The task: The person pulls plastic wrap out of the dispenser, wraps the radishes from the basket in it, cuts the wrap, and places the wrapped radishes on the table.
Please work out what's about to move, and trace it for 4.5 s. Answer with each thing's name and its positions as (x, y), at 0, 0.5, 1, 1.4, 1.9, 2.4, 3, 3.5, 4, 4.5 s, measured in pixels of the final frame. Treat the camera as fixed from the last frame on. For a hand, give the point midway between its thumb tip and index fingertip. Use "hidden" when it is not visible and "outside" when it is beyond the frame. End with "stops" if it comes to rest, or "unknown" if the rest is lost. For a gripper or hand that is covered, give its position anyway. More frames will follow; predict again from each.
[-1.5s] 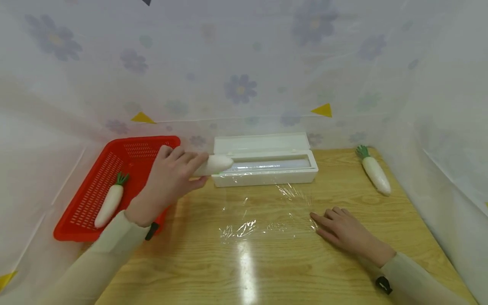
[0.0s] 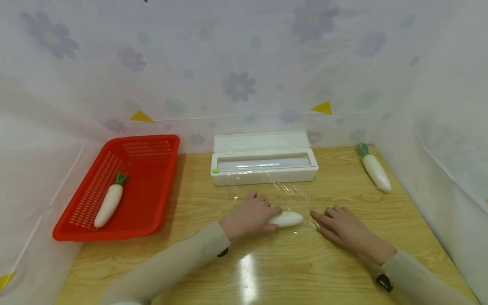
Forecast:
white radish with green top: (279, 219) (276, 221) (274, 215) (275, 213) (273, 212) stops
left hand: (281, 221) (279, 221) (274, 213) (272, 215) (269, 213) (268, 211) (257, 212) (240, 237) (240, 238) (237, 219)

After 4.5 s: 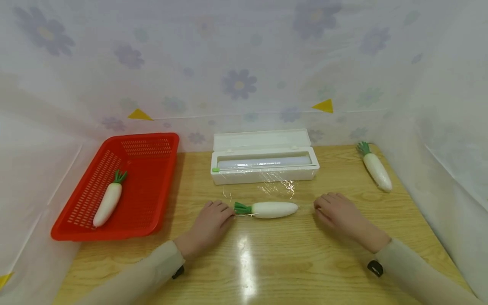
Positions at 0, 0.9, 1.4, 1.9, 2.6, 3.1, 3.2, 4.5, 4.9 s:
white radish with green top: (271, 209) (270, 208) (271, 206) (271, 205) (272, 198) (271, 193) (271, 193) (269, 188) (269, 187)
clear plastic wrap sheet: (270, 198) (269, 197) (270, 197) (271, 196) (272, 193) (271, 190) (271, 190) (269, 186) (269, 186)
left hand: (237, 219) (251, 213) (263, 214) (263, 211) (262, 198) (265, 193) (265, 192) (262, 188) (261, 189)
right hand: (318, 211) (314, 205) (315, 200) (288, 209) (285, 202) (284, 196) (284, 194) (286, 189) (287, 188)

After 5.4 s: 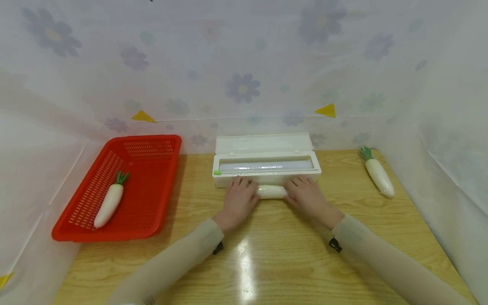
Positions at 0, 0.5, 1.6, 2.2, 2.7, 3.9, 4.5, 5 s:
clear plastic wrap sheet: (270, 190) (266, 192) (259, 189) stops
small green slide cutter: (217, 173) (217, 173) (217, 173) (218, 173) (222, 172) (278, 170) (305, 168) (311, 168)
left hand: (260, 191) (234, 175) (223, 171) stops
right hand: (287, 192) (282, 187) (231, 174) (221, 173) (226, 172) (283, 171) (308, 170) (315, 170)

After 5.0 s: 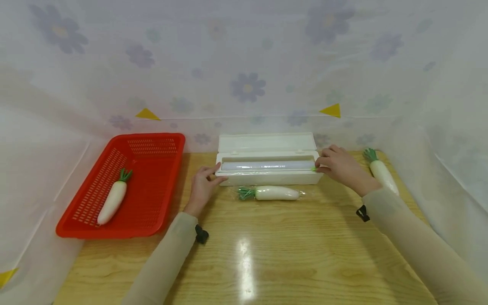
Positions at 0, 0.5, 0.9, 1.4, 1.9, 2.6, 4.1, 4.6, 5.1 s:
white radish with green top: (273, 192) (273, 192) (273, 192) (273, 191) (271, 200) (272, 222) (269, 207) (270, 216) (269, 218)
clear plastic wrap sheet: (271, 191) (271, 191) (271, 191) (274, 189) (275, 198) (276, 217) (272, 207) (273, 218) (272, 219)
left hand: (226, 170) (225, 169) (235, 173) (266, 193) (260, 196) (261, 224) (262, 205) (262, 214) (262, 216)
right hand: (319, 171) (323, 170) (300, 188) (290, 196) (284, 206) (286, 221) (283, 210) (284, 216) (286, 216)

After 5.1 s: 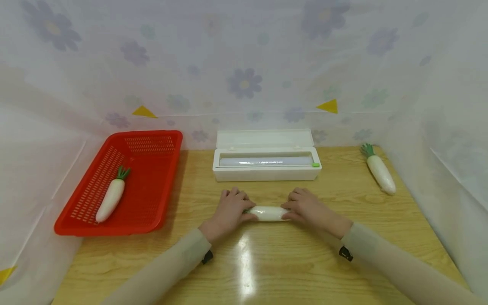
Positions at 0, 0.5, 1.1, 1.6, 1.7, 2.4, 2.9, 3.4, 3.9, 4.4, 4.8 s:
white radish with green top: (265, 213) (267, 206) (267, 204) (265, 208) (265, 208) (267, 201) (267, 207) stops
clear plastic wrap sheet: (265, 213) (267, 206) (267, 204) (265, 208) (265, 208) (267, 201) (267, 207) stops
left hand: (260, 212) (259, 204) (257, 205) (255, 214) (255, 212) (256, 199) (262, 208) (265, 210) stops
right hand: (283, 212) (284, 210) (284, 205) (283, 206) (282, 206) (283, 200) (287, 206) (302, 205) (305, 203) (294, 204) (298, 202)

